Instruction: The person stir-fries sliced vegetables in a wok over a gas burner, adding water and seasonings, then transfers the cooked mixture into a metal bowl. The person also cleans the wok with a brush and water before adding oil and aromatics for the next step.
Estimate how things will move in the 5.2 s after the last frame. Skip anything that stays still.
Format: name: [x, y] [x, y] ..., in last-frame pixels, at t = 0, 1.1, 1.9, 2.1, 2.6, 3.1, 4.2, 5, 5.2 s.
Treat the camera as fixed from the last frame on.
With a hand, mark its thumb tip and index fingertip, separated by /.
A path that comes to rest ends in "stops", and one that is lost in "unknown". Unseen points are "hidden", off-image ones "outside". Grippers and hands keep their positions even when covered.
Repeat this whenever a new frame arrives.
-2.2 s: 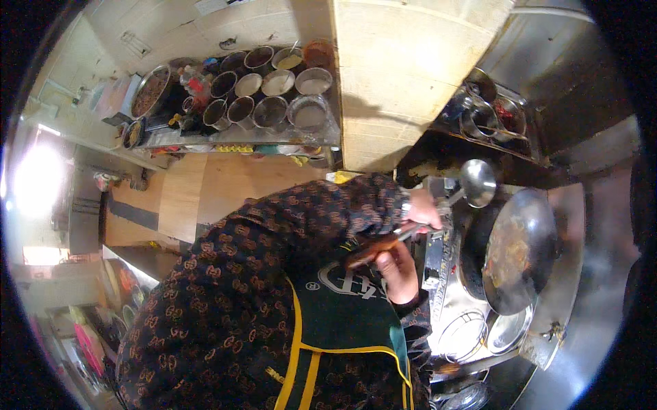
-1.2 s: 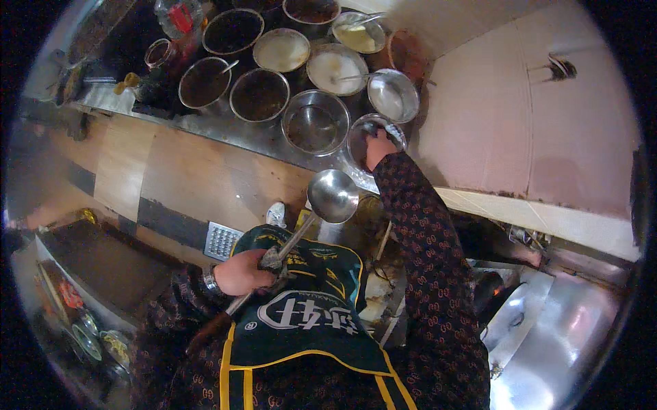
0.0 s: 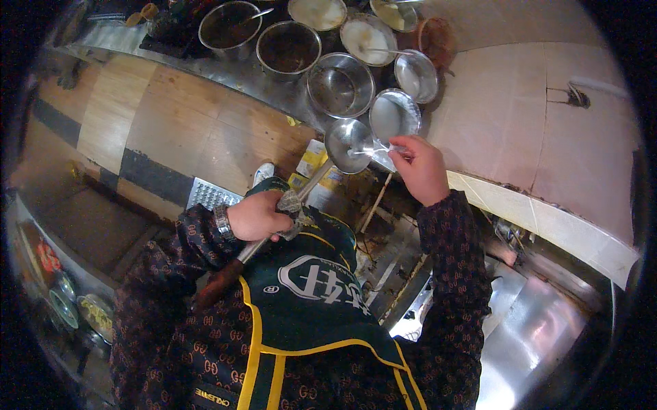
long steel ladle with wooden handle: [311, 184] [309, 176] [330, 191] [362, 217] [435, 295] [463, 345] [480, 315] [479, 326] [476, 326]
gray folded cloth: [291, 209] [284, 203] [305, 206] [336, 224] [421, 302] [460, 350] [477, 335] [478, 332] [475, 327]
small metal spoon: [370, 151] hidden [391, 168] [417, 209] hidden hidden hidden hidden hidden
left hand: [289, 225]/[290, 218] [282, 222]/[288, 207] [303, 226]/[298, 214] [329, 248]/[330, 236] [418, 313]/[415, 305] [456, 358]/[453, 353] [476, 345]/[471, 327] [476, 338]/[472, 332] [474, 330]/[470, 329]
right hand: [393, 151]/[393, 140] [384, 111]/[383, 109] [409, 186]/[412, 174] [426, 227]/[431, 217] [452, 305]/[459, 296] [418, 350]/[417, 349] [419, 326]/[420, 325] [401, 337]/[399, 341] [412, 347]/[411, 346]

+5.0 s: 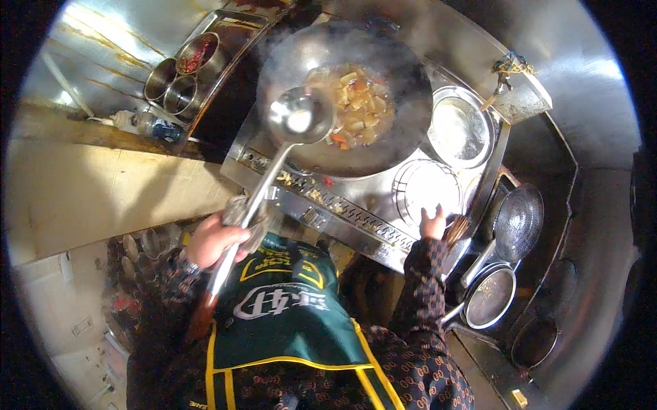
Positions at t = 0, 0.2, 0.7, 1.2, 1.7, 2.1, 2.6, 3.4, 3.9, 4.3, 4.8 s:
long steel ladle with wooden handle: [264, 187] [262, 192] [265, 202] [330, 192] [346, 203] [365, 144] [325, 187] [309, 158] [346, 205] [347, 132] [325, 195]
gray folded cloth: [244, 218] [270, 194] [286, 176] [209, 214] [220, 215] [215, 219] [210, 224] [213, 224] [220, 223] [212, 216] [249, 197]
left hand: [246, 232]/[256, 221] [268, 203]/[269, 208] [292, 172]/[300, 184] [210, 224]/[209, 220] [224, 224]/[222, 220] [220, 228]/[219, 223] [212, 237]/[212, 232] [218, 234]/[216, 231] [222, 232]/[222, 230] [215, 220]/[213, 219] [242, 201]/[243, 210]
right hand: [423, 209]/[439, 206] [390, 237]/[402, 229] [271, 246]/[273, 232] [323, 275]/[332, 260] [355, 274]/[365, 241] [342, 193]/[371, 169] [349, 272]/[353, 239] [319, 215]/[327, 185] [368, 291]/[373, 255] [344, 196]/[364, 169] [295, 236]/[297, 236]

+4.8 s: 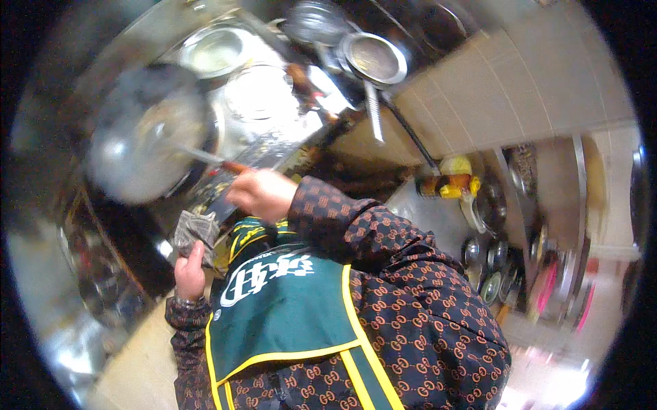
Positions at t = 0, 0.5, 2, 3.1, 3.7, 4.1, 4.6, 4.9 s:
gray folded cloth: [196, 235] [328, 152] [344, 261] [365, 308] [432, 304] hidden hidden hidden
steel bowl with black handles: hidden [491, 247] [491, 247] [499, 252] [504, 275] [443, 319] [362, 342] [382, 319]
left hand: [197, 243]/[207, 246] [330, 162]/[324, 146] [335, 246]/[342, 251] [369, 306]/[365, 302] [434, 302]/[431, 299] [410, 322]/[409, 320] [327, 336]/[329, 335] [342, 322]/[340, 327]
right hand: [235, 199]/[240, 199] [330, 159]/[307, 171] [362, 275]/[358, 265] [486, 262]/[484, 260] [493, 292]/[493, 289] [446, 319]/[440, 316] [427, 320]/[424, 317] [442, 315]/[437, 315]

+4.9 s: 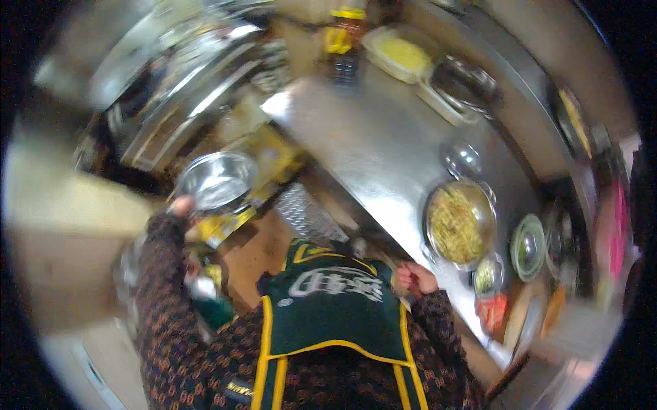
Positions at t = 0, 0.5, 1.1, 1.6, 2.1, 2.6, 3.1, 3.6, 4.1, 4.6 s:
long steel ladle with wooden handle: hidden hidden hidden hidden hidden [121, 59] [132, 50] [124, 56] [115, 51] [120, 41]
gray folded cloth: hidden hidden hidden [282, 208] [227, 263] [201, 237] [178, 210] [160, 185] [123, 129] [123, 92]
steel bowl with black handles: [218, 181] [356, 150] [441, 194] [432, 174] stops
steel pot of cooked cabbage: [460, 222] [461, 213] [494, 187] stops
left hand: [196, 198]/[196, 208] [299, 170]/[298, 176] [401, 212]/[390, 217] [278, 202]/[282, 199] [219, 255]/[226, 260] [201, 245]/[206, 250] [182, 219]/[186, 222] [158, 186]/[161, 187] [117, 130]/[123, 125] [117, 95]/[123, 88]
right hand: [411, 263]/[403, 265] [435, 251]/[426, 254] [476, 239]/[472, 237] [409, 190]/[405, 186] [241, 151]/[243, 146] [146, 56]/[139, 49] [169, 44]/[168, 42] [151, 52]/[148, 51] [130, 58]/[133, 55] [155, 19]/[153, 21]

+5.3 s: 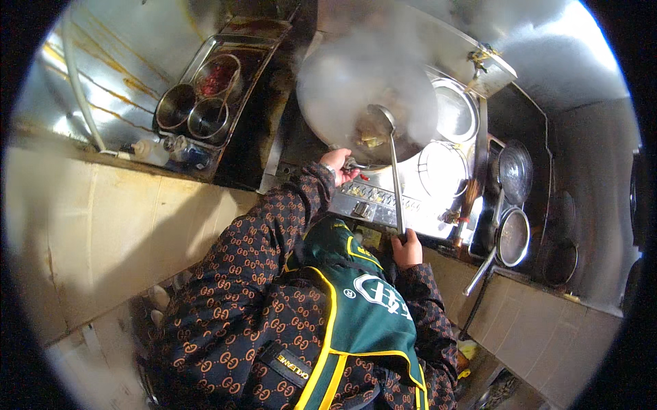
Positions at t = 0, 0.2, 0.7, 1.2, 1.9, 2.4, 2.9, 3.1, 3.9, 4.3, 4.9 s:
long steel ladle with wooden handle: [395, 174] [403, 179] [418, 187] [415, 179] [396, 319] [365, 380] outside outside outside outside [350, 409]
gray folded cloth: [347, 164] [345, 164] [347, 168] [314, 212] [290, 297] [307, 336] [322, 368] [321, 373] [325, 374] [323, 375] [326, 380]
large black wok: [364, 100] [365, 101] [361, 108] [349, 142] [346, 221] [362, 288] [364, 339] [364, 338] [366, 344] [366, 348] [367, 358]
left hand: [350, 151]/[350, 157] [347, 149]/[348, 161] [345, 159]/[349, 162] [321, 208]/[324, 209] [288, 288]/[287, 298] [309, 338]/[302, 338] [322, 372]/[322, 368] [322, 374]/[324, 371] [319, 380]/[324, 375] [318, 378]/[324, 376] [321, 384]/[325, 382]
right hand: [394, 239]/[402, 234] [396, 248]/[404, 241] [401, 264]/[405, 260] [409, 225]/[412, 227] [381, 334]/[382, 335] [351, 383]/[351, 384] outside outside outside outside outside/[344, 404]

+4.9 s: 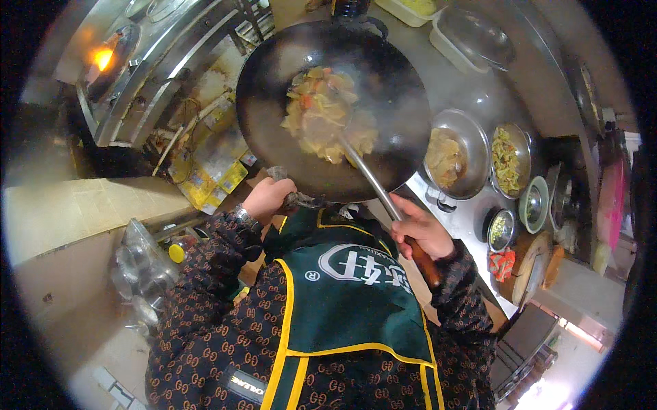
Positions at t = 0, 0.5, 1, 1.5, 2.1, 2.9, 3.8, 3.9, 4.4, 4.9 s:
long steel ladle with wooden handle: [370, 178] [394, 195] [467, 218] [486, 206] [393, 183] [376, 179] [357, 180] [356, 184] [440, 199] [469, 215]
gray folded cloth: [289, 190] [278, 190] [272, 192] [277, 190] [284, 188] [279, 181] [280, 188] [280, 186] [279, 193] [265, 181]
left hand: [294, 204]/[297, 193] [284, 207]/[281, 197] [269, 205]/[273, 193] [274, 207]/[275, 192] [289, 204]/[290, 197] [284, 197]/[287, 189] [288, 207]/[286, 193] [288, 207]/[287, 192] [282, 206]/[280, 193] [270, 201]/[270, 188]
right hand: [395, 226]/[388, 198] [431, 263]/[419, 227] [465, 277]/[473, 247] [464, 274]/[487, 247] [446, 265]/[435, 229] [429, 253]/[406, 225] [402, 230]/[385, 204] [407, 235]/[387, 210] [465, 277]/[456, 242] [454, 260]/[471, 237]

